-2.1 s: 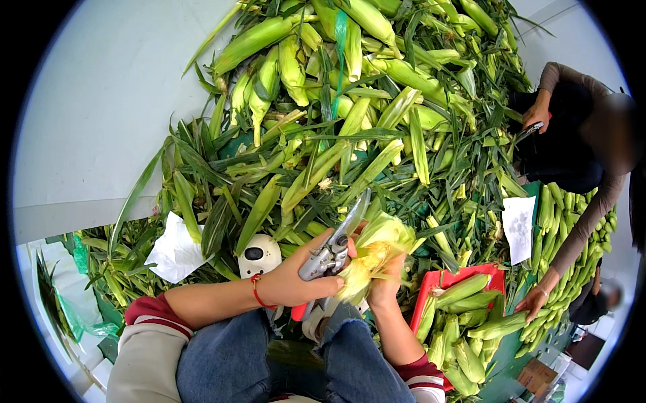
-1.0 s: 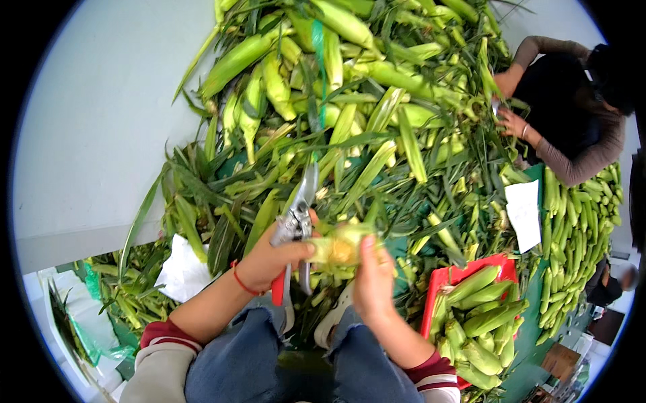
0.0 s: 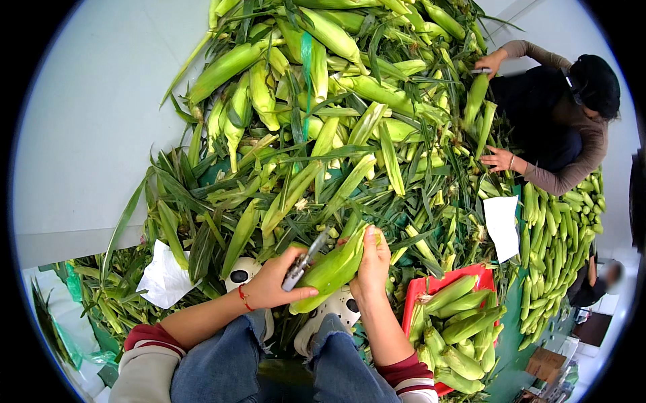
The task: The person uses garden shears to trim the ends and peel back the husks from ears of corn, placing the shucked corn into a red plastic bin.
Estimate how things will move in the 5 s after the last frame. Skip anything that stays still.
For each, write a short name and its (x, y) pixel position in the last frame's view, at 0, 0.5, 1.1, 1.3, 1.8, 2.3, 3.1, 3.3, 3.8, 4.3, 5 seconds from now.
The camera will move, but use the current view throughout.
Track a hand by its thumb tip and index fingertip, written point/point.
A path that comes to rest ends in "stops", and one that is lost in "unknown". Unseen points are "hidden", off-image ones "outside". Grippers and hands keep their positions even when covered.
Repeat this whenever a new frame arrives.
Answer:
garden shears with red and grey handles: (305, 262) (290, 235) (292, 239) (295, 238) (270, 222) (257, 224) (269, 277) (260, 212) (266, 135) (251, 251) (284, 255)
trimmed ear of corn: (331, 270) (317, 257) (314, 264) (308, 266) (324, 257) (347, 271) (488, 317) stops
long ear of corn with brown-spotted husk: (262, 95) (262, 95) (262, 95) (262, 95) (262, 95) (262, 95) (262, 95) (262, 95) (261, 89) (294, 183) (357, 207)
left hand: (314, 294)/(307, 259) (308, 259)/(296, 229) (309, 258)/(300, 231) (311, 257)/(298, 227) (289, 238)/(288, 208) (255, 196)/(270, 200) (282, 268)/(287, 259) (272, 195)/(264, 187) (278, 118)/(266, 121) (266, 255)/(273, 240) (299, 279)/(304, 266)
right hand: (374, 228)/(365, 235) (335, 261)/(325, 248) (324, 271)/(324, 246) (308, 277)/(321, 249) (324, 267)/(331, 241) (322, 286)/(344, 251) (484, 336)/(495, 331) (468, 318)/(474, 309) (315, 285)/(317, 272) (342, 260)/(341, 249) (370, 250)/(371, 232)

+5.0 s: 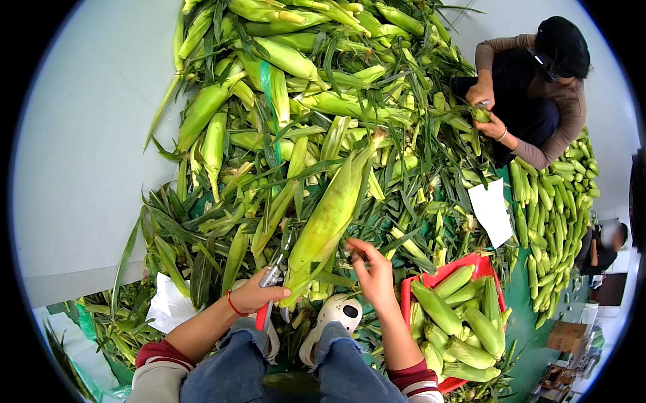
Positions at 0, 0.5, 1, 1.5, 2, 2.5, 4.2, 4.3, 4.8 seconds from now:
garden shears with red and grey handles: (274, 272) (282, 277) (263, 257) (302, 290) (279, 271) (295, 292) (296, 263) (291, 259) (280, 267)
long ear of corn with brown-spotted husk: (329, 220) (349, 229) (376, 241) (366, 254) (369, 268) (336, 246) (314, 248) (319, 252) (324, 257)
corn stalk end with husk leaves: hidden hidden hidden hidden (309, 228) (195, 175) stops
left hand: (289, 292)/(293, 280) (295, 296)/(293, 267) (280, 276)/(274, 242) (312, 294)/(318, 276) (286, 288)/(288, 253) (306, 296)/(310, 283) (306, 279)/(298, 258) (304, 277)/(301, 256) (298, 282)/(299, 255)
right hand: (353, 257)/(352, 240) (335, 247)/(344, 229) (371, 242)/(380, 233) (358, 256)/(371, 244) (401, 261)/(361, 238) (358, 256)/(346, 243) (313, 283)/(340, 255) (323, 278)/(340, 252) (347, 271)/(332, 257)

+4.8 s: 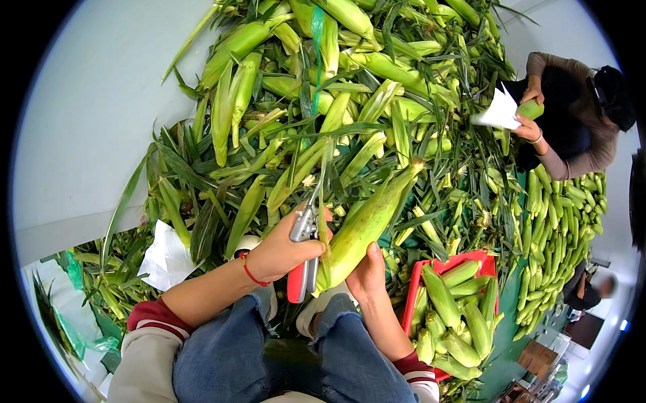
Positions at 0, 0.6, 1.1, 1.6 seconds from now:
garden shears with red and grey handles: (306, 230) (324, 213) (312, 201) (309, 205)
long ear of corn with brown-spotted husk: (365, 228) (363, 225) (377, 231) (382, 235)
left hand: (324, 250)/(328, 219) (346, 239)/(333, 205) (334, 220)/(336, 188) (331, 229)/(336, 192)
right hand: (374, 244)/(356, 226) (337, 259)/(348, 230) (372, 262)/(347, 221) (375, 261)/(351, 222)

